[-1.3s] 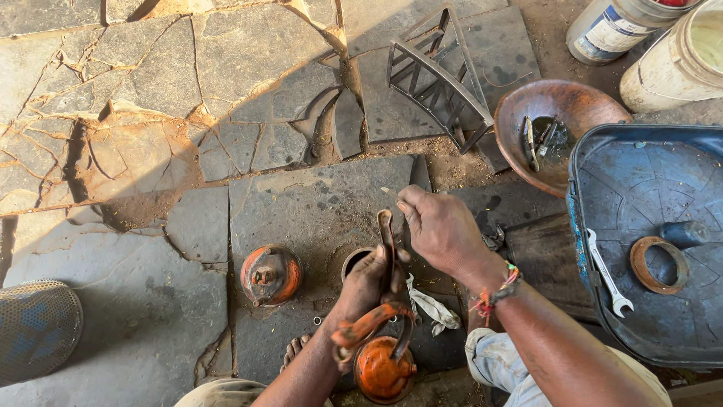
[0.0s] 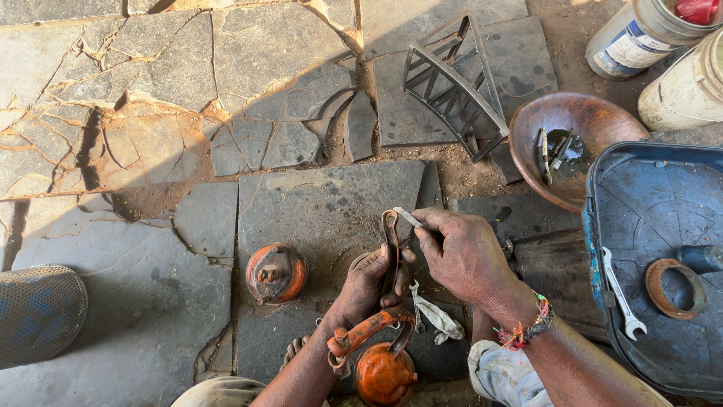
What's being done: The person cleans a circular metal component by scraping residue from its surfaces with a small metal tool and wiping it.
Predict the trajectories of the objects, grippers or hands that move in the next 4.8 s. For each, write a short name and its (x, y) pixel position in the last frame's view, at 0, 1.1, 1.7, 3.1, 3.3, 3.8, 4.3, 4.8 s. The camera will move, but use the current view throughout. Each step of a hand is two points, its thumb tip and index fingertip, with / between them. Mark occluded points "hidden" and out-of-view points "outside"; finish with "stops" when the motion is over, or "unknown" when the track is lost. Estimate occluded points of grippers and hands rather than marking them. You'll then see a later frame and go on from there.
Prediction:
orange hinged metal clamp ring: (384, 300) (400, 231) (397, 215) (377, 226) (377, 223) (397, 238) (399, 256) (383, 265)
small flat metal scraper blade: (411, 219) (460, 197) (468, 203) (440, 206) (439, 205) (469, 194) (496, 184) (522, 174)
left hand: (381, 244)/(411, 259) (339, 218)/(351, 221) (333, 207)/(349, 202) (325, 199)/(337, 187) (324, 199)/(338, 194) (359, 229)/(366, 224) (369, 251)/(383, 263) (356, 254)/(374, 271)
right hand: (419, 232)/(413, 217) (435, 206)/(435, 208) (453, 198)/(436, 203) (423, 213)/(410, 203) (421, 214)/(411, 201) (436, 211)/(428, 211) (421, 226)/(412, 220) (490, 170)/(479, 164)

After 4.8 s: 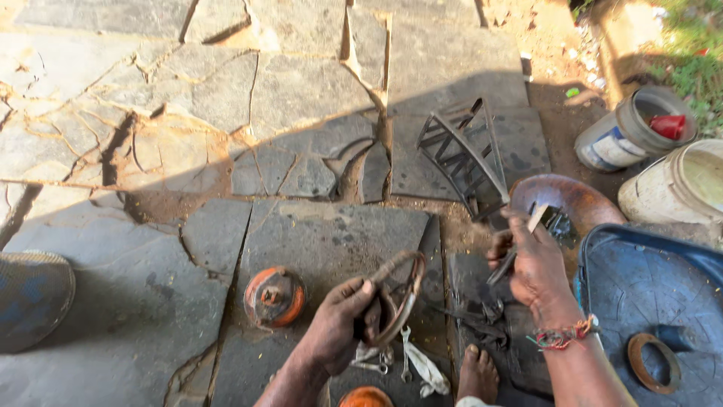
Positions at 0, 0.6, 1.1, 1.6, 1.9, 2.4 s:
orange hinged metal clamp ring: (393, 298) (403, 267) (398, 281) (410, 272) (405, 280) (402, 272)
small flat metal scraper blade: (523, 235) (426, 212) (405, 235) (379, 262) (443, 232) (407, 242)
left hand: (369, 284)/(383, 303) (372, 250)/(388, 266) (375, 267)/(389, 284) (374, 269)/(389, 288) (363, 261)/(380, 278) (363, 264)/(382, 282)
right hand: (496, 227)/(485, 220) (424, 236)/(419, 210) (411, 263)/(398, 239) (403, 280)/(387, 243) (458, 252)/(449, 233) (418, 273)/(420, 241)

